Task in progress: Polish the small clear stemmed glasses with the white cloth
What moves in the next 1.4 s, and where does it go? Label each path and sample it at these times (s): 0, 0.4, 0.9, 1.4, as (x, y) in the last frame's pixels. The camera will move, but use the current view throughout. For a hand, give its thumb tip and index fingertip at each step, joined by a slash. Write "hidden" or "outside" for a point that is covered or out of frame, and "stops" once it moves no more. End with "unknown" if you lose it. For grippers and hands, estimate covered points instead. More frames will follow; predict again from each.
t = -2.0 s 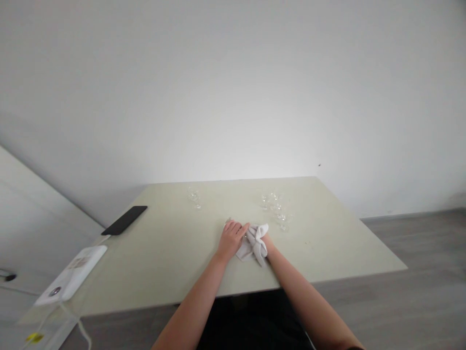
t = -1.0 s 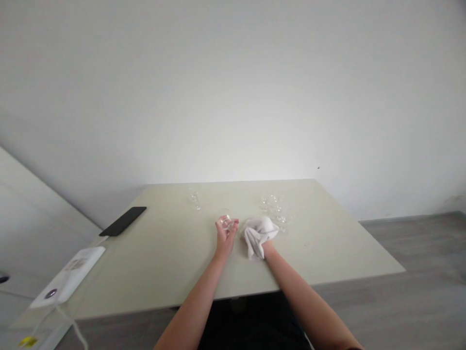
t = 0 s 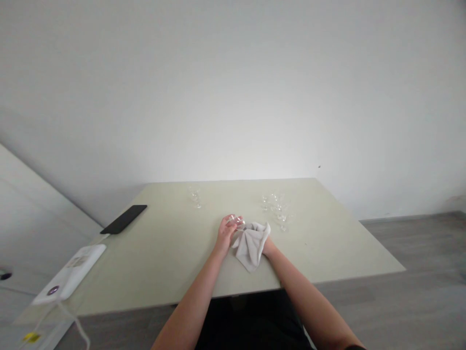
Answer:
white cloth: (252, 244) (252, 244) (251, 244) (248, 233)
left hand: (237, 224)/(234, 217) (235, 223)/(233, 217) (237, 224)/(234, 218) (228, 220)/(226, 212)
right hand: (245, 237)/(246, 235) (244, 239)/(246, 236) (245, 237)/(246, 236) (250, 228)/(247, 222)

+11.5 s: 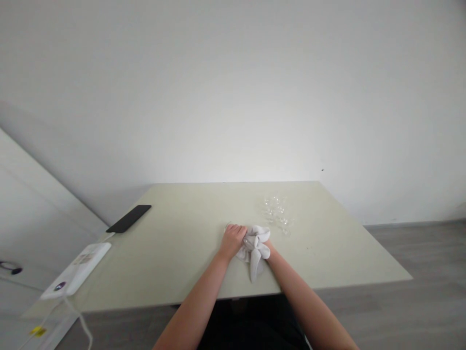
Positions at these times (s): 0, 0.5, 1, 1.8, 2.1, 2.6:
small clear stemmed glass: (244, 239) (235, 222) (243, 226) stops
left hand: (243, 233)/(246, 234) (243, 229)/(238, 219) (246, 229)/(245, 222) (239, 224)/(242, 220) stops
right hand: (267, 263)/(258, 275) (253, 258)/(242, 261) unknown

